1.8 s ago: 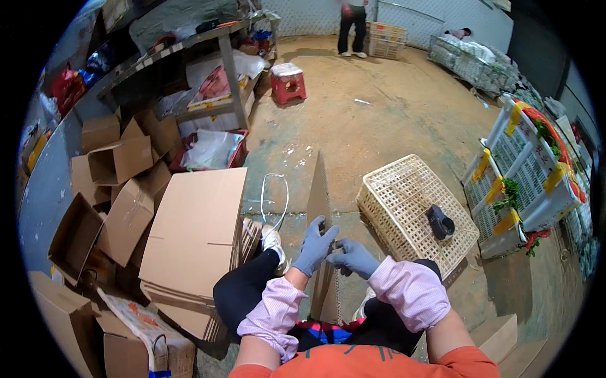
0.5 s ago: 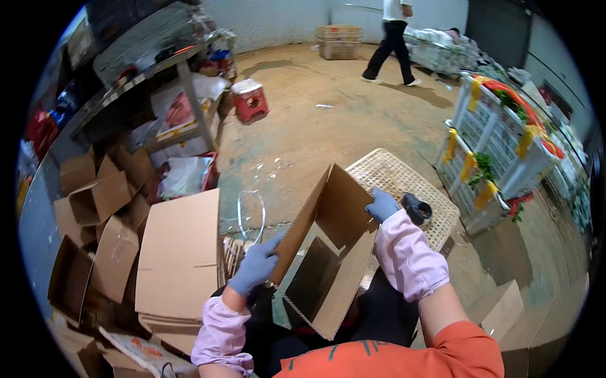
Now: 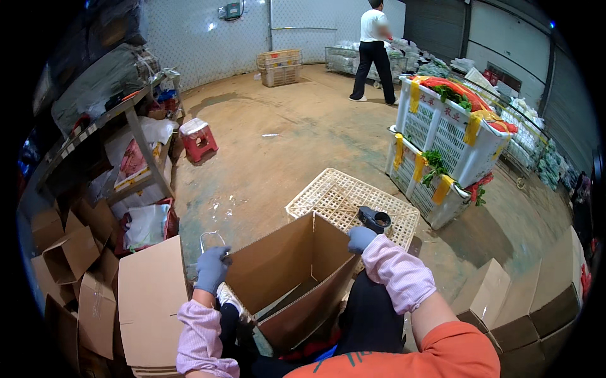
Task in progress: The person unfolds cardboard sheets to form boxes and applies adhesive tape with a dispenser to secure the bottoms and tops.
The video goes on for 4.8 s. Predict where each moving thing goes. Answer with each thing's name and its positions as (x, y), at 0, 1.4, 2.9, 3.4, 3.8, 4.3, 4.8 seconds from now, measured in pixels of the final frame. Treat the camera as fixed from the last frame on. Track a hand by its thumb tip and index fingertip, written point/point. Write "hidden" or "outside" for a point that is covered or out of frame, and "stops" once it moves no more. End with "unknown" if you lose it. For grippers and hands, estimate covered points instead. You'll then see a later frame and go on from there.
brown cardboard box: (289, 279) (279, 269) (290, 270) (295, 272) (298, 274) (296, 273) (291, 278)
black tape dispenser: (374, 219) (374, 219) (374, 219) (374, 219) (371, 218) (379, 209) (294, 256)
left hand: (228, 263)/(225, 249) (268, 264)/(254, 266) (269, 262)/(260, 247) (263, 267)/(254, 252) (267, 271)/(258, 256) (270, 268)/(260, 254) (265, 264)/(259, 253)
right hand: (353, 248)/(354, 245) (316, 269)/(331, 267) (301, 269)/(300, 255) (338, 242)/(341, 243) (372, 216)/(380, 215) (382, 214)/(386, 215) (305, 241)/(307, 248)

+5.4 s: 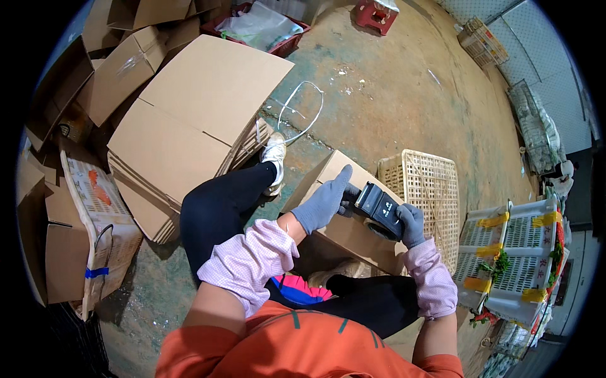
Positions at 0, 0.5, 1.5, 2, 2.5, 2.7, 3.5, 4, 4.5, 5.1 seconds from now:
brown cardboard box: (348, 222) (348, 221) (343, 216) (346, 216) (350, 217) (355, 215) (369, 216) (372, 223) (368, 224) (372, 216)
black tape dispenser: (381, 211) (377, 208) (375, 208) (375, 209) (373, 208) (375, 206) (418, 241) (450, 272) (425, 250) (424, 251)
left hand: (347, 170)/(361, 195) (351, 185)/(353, 189) (308, 180)/(302, 186) (302, 181)/(298, 177) (328, 221)/(342, 176) (354, 150)/(357, 133) (358, 181)/(365, 173) (367, 178)/(361, 175) (365, 182)/(372, 166) (387, 262)/(402, 244)
right hand: (399, 208)/(394, 216) (394, 208)/(392, 217) (394, 211)/(391, 218) (397, 208)/(394, 216) (390, 206)/(386, 216) (389, 207)/(385, 218) (430, 254)/(432, 255) (458, 278)/(460, 281) (420, 251)/(423, 255) (417, 249)/(421, 254)

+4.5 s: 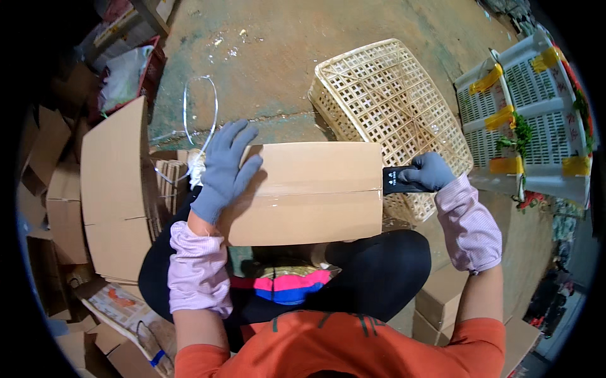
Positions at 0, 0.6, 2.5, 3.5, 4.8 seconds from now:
brown cardboard box: (303, 194) (291, 187) hidden hidden hidden
black tape dispenser: (403, 180) (397, 181) hidden (428, 166) (428, 166)
brown cardboard box: (116, 194) (116, 194) (116, 194) (111, 189) (276, 160)
left hand: (257, 159)/(253, 133) (358, 223)/(367, 188) (62, 317)/(59, 314) (117, 248)/(120, 237) (278, 196)/(250, 160)

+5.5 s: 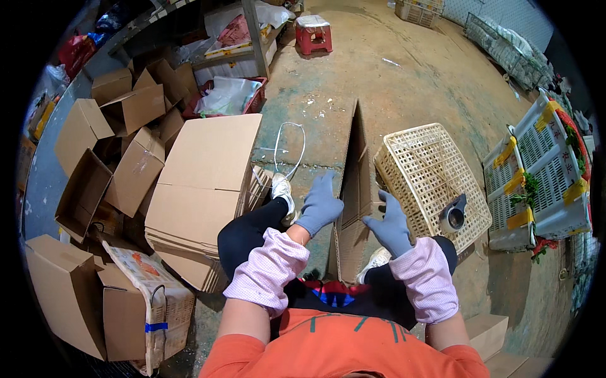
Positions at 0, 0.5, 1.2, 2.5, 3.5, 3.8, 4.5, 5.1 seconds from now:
brown cardboard box: (352, 194) (354, 197) (371, 218) (399, 224) stops
left hand: (337, 200)/(334, 178) (310, 209)/(329, 191) (293, 230)/(299, 225) (306, 195)/(296, 171) (313, 248)/(314, 240) (309, 252)/(310, 248) (309, 245)/(312, 237) (313, 242)/(313, 237)
right hand: (366, 219)/(380, 194) (390, 209)/(396, 205) (413, 175)/(416, 172) (421, 205)/(423, 208) (418, 199)/(421, 207) stops

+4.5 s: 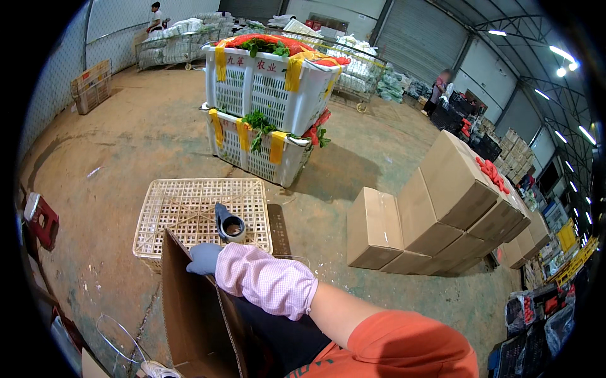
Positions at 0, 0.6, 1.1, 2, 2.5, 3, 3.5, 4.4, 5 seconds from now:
brown cardboard box: (201, 307) (201, 308) (203, 312) (170, 325) (170, 328) (172, 330) (168, 335) (174, 331) (179, 330)
left hand: outside outside outside (152, 331)/(150, 346) (210, 366)/(190, 352) (195, 360)/(183, 354) (186, 332)/(172, 322) (152, 351)/(133, 349) (147, 359)/(138, 350)
right hand: (191, 270)/(202, 268) (192, 271)/(202, 268) (188, 270)/(202, 266) (199, 286)/(201, 278) (194, 309)/(197, 301) (204, 317)/(204, 309) (144, 288)/(134, 271) (184, 323)/(168, 297) (181, 275)/(180, 258)

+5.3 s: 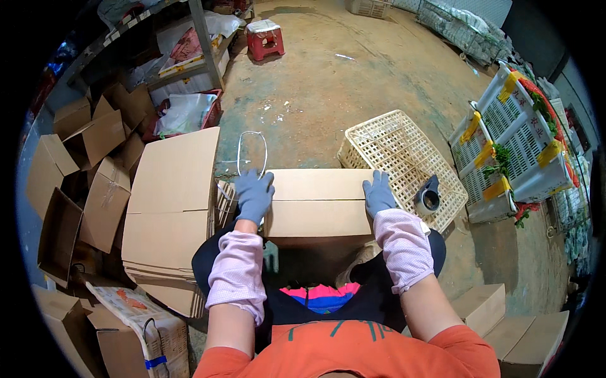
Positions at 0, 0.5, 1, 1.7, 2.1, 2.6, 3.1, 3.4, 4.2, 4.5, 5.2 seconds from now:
black tape dispenser: (428, 196) (428, 196) (428, 196) (428, 195) (433, 195) (384, 164) (357, 172) (366, 163) (324, 184) (321, 189) (329, 185)
brown cardboard box: (317, 203) (326, 203) (331, 202) (334, 201) (335, 196) (328, 203) (324, 211) (322, 193) (292, 203) stops
left hand: (276, 188)/(272, 174) (323, 198)/(321, 175) (327, 203)/(316, 178) (330, 210)/(315, 182) (332, 210)/(318, 184) (331, 209)/(316, 182) (284, 231)/(256, 226) (285, 201)/(267, 199) (280, 199)/(286, 200) (291, 200)/(299, 201) (247, 213)/(247, 216)
right hand: (365, 184)/(377, 171) (312, 258)/(320, 257) (332, 226)/(327, 239) (421, 179)/(430, 185) (419, 190)/(429, 187) (404, 151)/(396, 154) (371, 156)/(368, 163) (380, 149)/(375, 156) (331, 165)/(334, 173) (329, 170)/(337, 176) (335, 172)/(346, 176)

